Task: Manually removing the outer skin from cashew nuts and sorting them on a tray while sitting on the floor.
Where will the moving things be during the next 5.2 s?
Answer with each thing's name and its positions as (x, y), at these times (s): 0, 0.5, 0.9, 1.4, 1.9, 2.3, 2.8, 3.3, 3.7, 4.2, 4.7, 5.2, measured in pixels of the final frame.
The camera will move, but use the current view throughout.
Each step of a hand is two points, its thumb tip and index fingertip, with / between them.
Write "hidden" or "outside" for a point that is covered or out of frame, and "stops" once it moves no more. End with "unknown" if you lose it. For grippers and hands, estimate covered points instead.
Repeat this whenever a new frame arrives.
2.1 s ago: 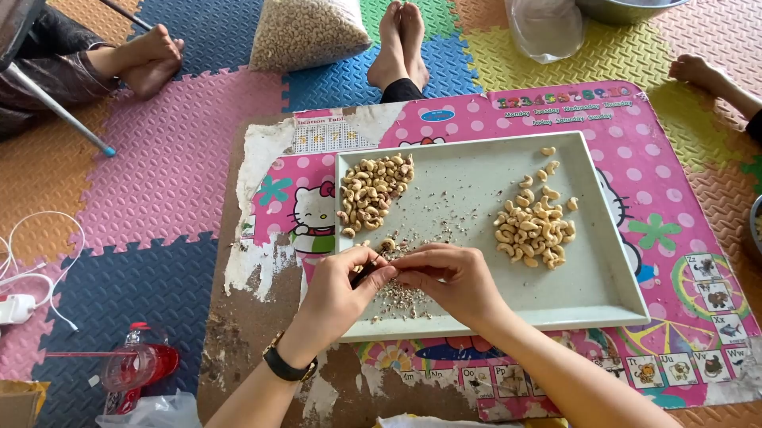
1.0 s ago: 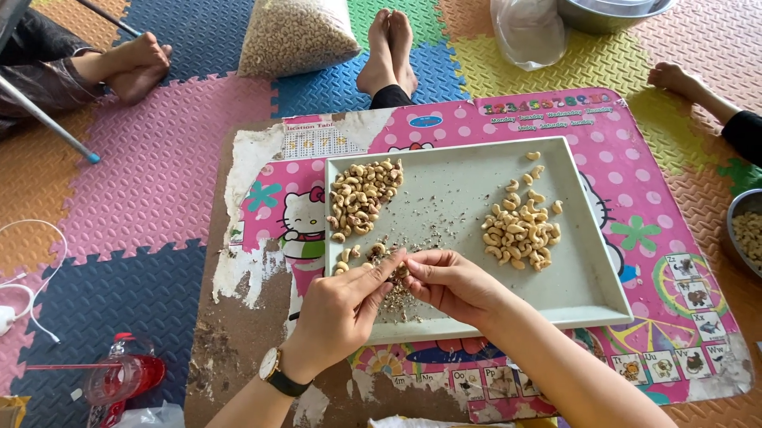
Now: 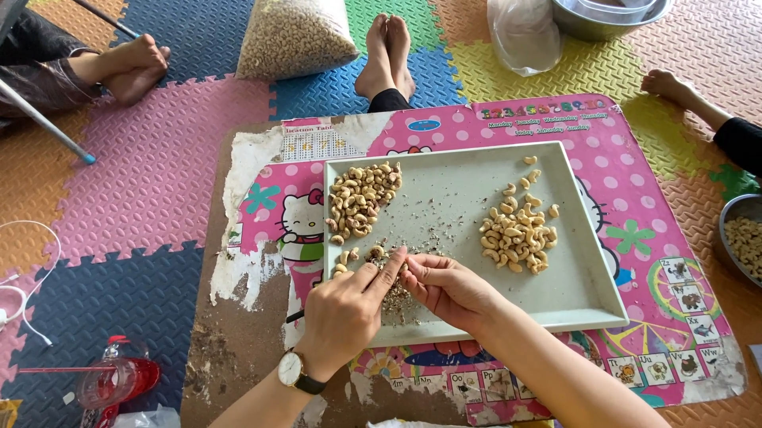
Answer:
left hand: (373, 280)/(402, 245) (367, 274)/(397, 245) (367, 278)/(398, 245) (376, 274)/(377, 285) (384, 278)/(396, 240) (373, 281)/(400, 244) (377, 279)/(398, 241) (371, 281)/(400, 245) (378, 284)/(403, 248) (383, 283)/(398, 245) stops

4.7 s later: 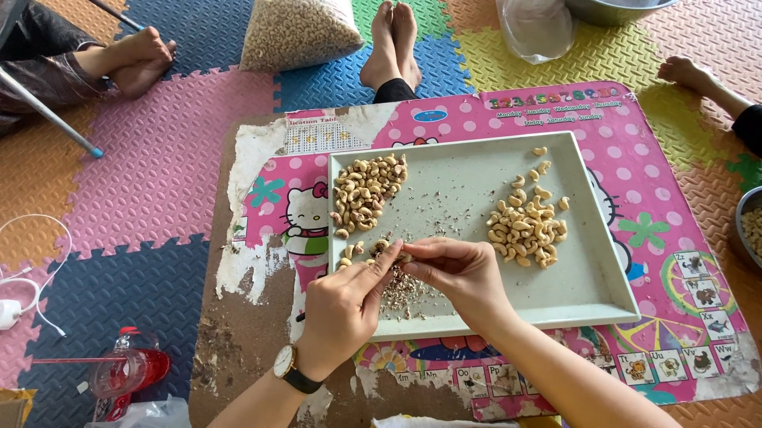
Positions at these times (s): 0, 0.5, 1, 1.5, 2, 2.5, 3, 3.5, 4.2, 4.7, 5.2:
small black-handled peeling knife: (343, 289) (341, 290) (342, 291) (335, 288) (303, 271) (358, 264) (377, 287) (348, 293) stops
cashew nut: (404, 256) (405, 257) (402, 255) (407, 253) (519, 229) hidden hidden hidden hidden hidden hidden
cashew nut: hidden hidden hidden hidden hidden (371, 255) (409, 262) (410, 261) (410, 264) (407, 254) (407, 249)
left hand: (379, 277)/(399, 240) (374, 270)/(398, 242) (385, 277)/(398, 239) (380, 267)/(388, 236) (340, 249)/(343, 235) (380, 256)/(376, 244) (402, 286)/(403, 239) (395, 286)/(409, 241) (389, 284)/(409, 241) (380, 287)/(404, 254) (379, 282)/(401, 247)
right hand: (410, 273)/(409, 252) (411, 272)/(409, 252) (408, 273)/(406, 251) (412, 268)/(409, 247) (520, 231)/(525, 225) (427, 268)/(413, 233) (421, 262)/(412, 260) (421, 260)/(408, 257) (421, 260)/(410, 257) (417, 259)/(411, 246) (416, 256)/(409, 246)

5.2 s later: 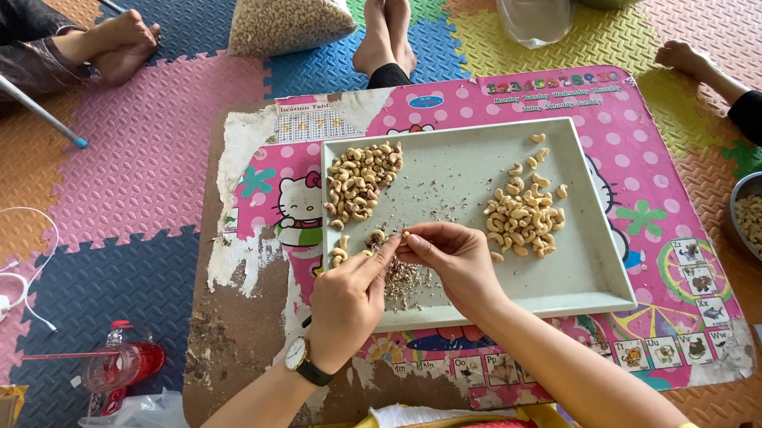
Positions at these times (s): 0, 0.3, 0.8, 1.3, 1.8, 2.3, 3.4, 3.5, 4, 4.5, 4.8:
small black-handled peeling knife: (348, 285) (355, 282) (358, 274) (351, 276) (342, 276) (347, 273) (345, 271) (345, 271) (345, 272) (345, 266) (342, 273)
cashew nut: (405, 235) (404, 240) (389, 271) (389, 281) (387, 269) (386, 282) (393, 261) (390, 262) (389, 266) (386, 266) (401, 248)
left hand: (377, 270)/(399, 233) (378, 265)/(390, 234) (398, 282)/(393, 279) (394, 286)/(391, 280) (383, 269)/(381, 269) (389, 281)/(386, 278) (388, 269)/(388, 265) (383, 266)/(385, 268) (390, 273)/(387, 269) (382, 270)/(384, 272) (371, 260)/(382, 228)
right hand: (414, 242)/(407, 232) (413, 245)/(407, 230) (397, 268)/(390, 264) (396, 282)/(391, 274) (400, 272)/(393, 260) (395, 285)/(395, 271) (395, 274)/(390, 253) (390, 281)/(386, 253) (389, 282)/(382, 251) (393, 286)/(383, 256) (408, 264)/(397, 232)

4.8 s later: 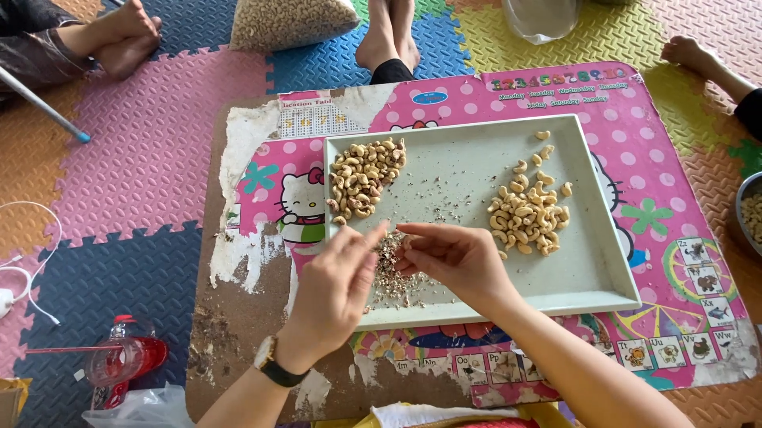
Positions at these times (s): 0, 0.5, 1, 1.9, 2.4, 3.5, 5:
left hand: (375, 255)/(386, 224) (382, 273)/(400, 235) (380, 272)/(404, 239) (379, 273)/(400, 238) (379, 274)/(403, 238) (384, 274)/(409, 237) (385, 277)/(411, 242)
right hand: (412, 260)/(401, 228) (414, 266)/(405, 233) (414, 268)/(404, 234) (413, 268)/(400, 234) (414, 269)/(400, 234) (424, 245)/(412, 239) (429, 244)/(413, 233)

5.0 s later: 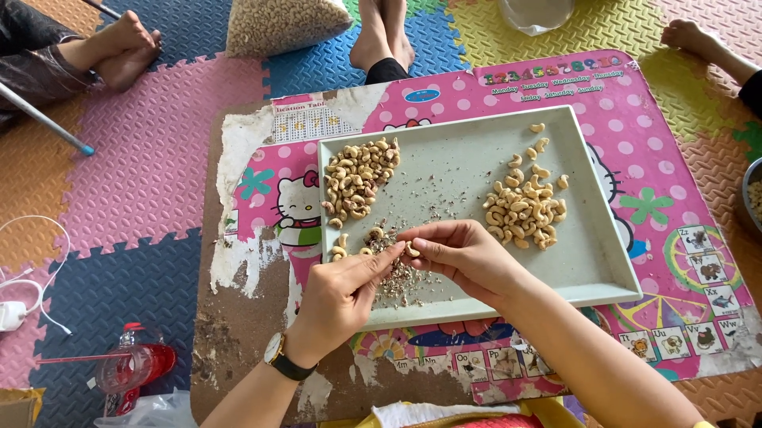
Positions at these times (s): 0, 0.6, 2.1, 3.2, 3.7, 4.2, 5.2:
small black-handled peeling knife: (345, 283) (344, 283) (345, 281) (341, 260) (305, 270) (348, 279) (331, 289)
cashew nut: hidden hidden hidden hidden hidden (378, 256) (396, 254)
left hand: (377, 280)/(402, 245) (378, 276)/(401, 239) (372, 256)/(392, 232) (368, 252)/(349, 272) (338, 254)/(340, 246) (386, 266)/(376, 258) (376, 276)/(391, 233)
right hand: (421, 246)/(405, 236) (420, 248)/(411, 236) (407, 259)/(405, 232) (410, 252)/(402, 247) (410, 263)/(403, 256) (438, 252)/(422, 231) (411, 256)/(399, 253)

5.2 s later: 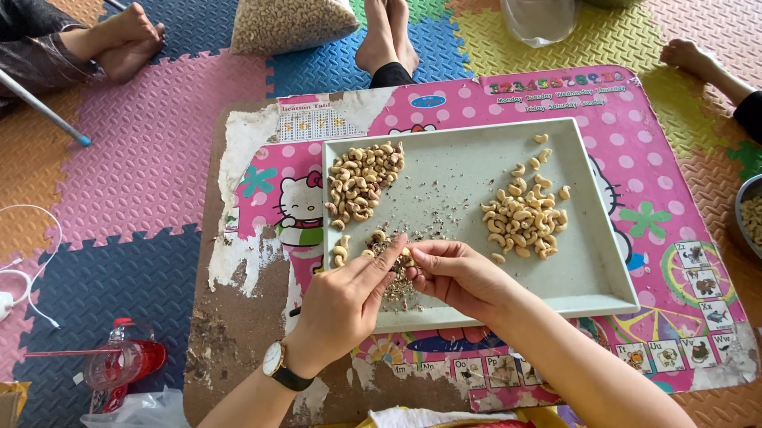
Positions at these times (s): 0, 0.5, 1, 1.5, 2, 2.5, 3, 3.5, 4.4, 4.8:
left hand: (387, 274)/(403, 232) (376, 271)/(400, 232) (378, 278)/(403, 233) (378, 271)/(402, 231) (373, 273)/(401, 230) (390, 272)/(413, 242) (388, 271)/(412, 241) (390, 272)/(411, 242) (384, 270)/(402, 239) (389, 272)/(391, 269)

